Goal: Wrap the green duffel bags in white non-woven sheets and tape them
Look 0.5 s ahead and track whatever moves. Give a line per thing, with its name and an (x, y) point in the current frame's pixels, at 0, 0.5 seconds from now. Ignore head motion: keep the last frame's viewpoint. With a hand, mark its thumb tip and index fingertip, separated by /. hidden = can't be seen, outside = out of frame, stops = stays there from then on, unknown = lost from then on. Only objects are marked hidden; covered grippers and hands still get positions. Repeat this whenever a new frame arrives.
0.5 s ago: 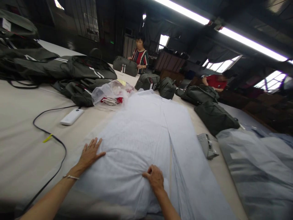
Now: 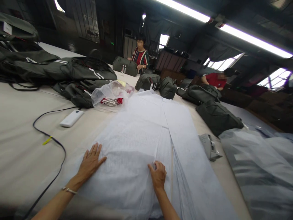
white non-woven sheet: (128, 150) (132, 145)
right hand: (150, 163)/(153, 164) (152, 153)/(154, 158)

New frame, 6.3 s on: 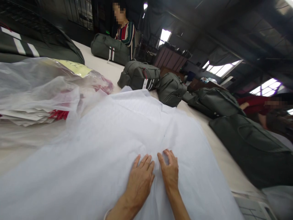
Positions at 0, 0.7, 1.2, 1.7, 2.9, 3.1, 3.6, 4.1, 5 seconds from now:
white non-woven sheet: (192, 162) (190, 161) (190, 157) (190, 151) (186, 158) (185, 157) (187, 159) (189, 158) (189, 158)
left hand: (154, 173)/(155, 163) (150, 171)/(154, 169) (146, 167)/(149, 167) (145, 167)/(147, 166) (144, 167)/(150, 154) (146, 165)/(149, 151) (145, 168)/(153, 165) (151, 171)/(154, 157) (148, 169)/(158, 154)
right hand: (160, 154)/(163, 151) (159, 143)/(158, 142) (160, 146)/(163, 142) (184, 147)/(184, 147) (156, 139)/(155, 142) (155, 139)/(154, 140) (153, 139)/(158, 136) (157, 142)/(160, 135) (154, 133)/(163, 130)

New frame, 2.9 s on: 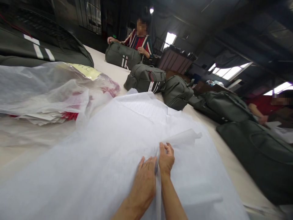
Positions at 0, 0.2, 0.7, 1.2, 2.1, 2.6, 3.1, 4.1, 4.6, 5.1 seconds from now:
left hand: (150, 172)/(156, 158) (152, 170)/(155, 155) (151, 173)/(159, 170) (157, 176)/(160, 162) (154, 174)/(164, 160) (164, 197)/(166, 183) (166, 200)/(165, 179) (158, 186)/(162, 176) stops
right hand: (162, 143)/(161, 146) (161, 143)/(160, 144) (158, 143)/(163, 140) (163, 146)/(165, 139) (160, 136)/(168, 133) (161, 134)/(168, 129) (159, 135)/(164, 130) outside outside outside

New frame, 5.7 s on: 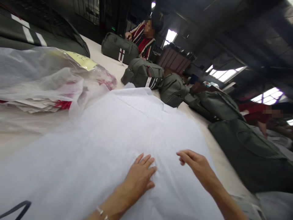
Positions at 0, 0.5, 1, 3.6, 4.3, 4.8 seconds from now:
white non-woven sheet: (183, 165) (183, 165) (183, 165) (183, 165) (183, 165) outside
left hand: (154, 187)/(157, 170) (156, 188)/(156, 171) (156, 188)/(157, 170) outside/(153, 207) unknown
right hand: (181, 156)/(181, 162) (149, 132)/(153, 135) (149, 131)/(155, 137) unknown

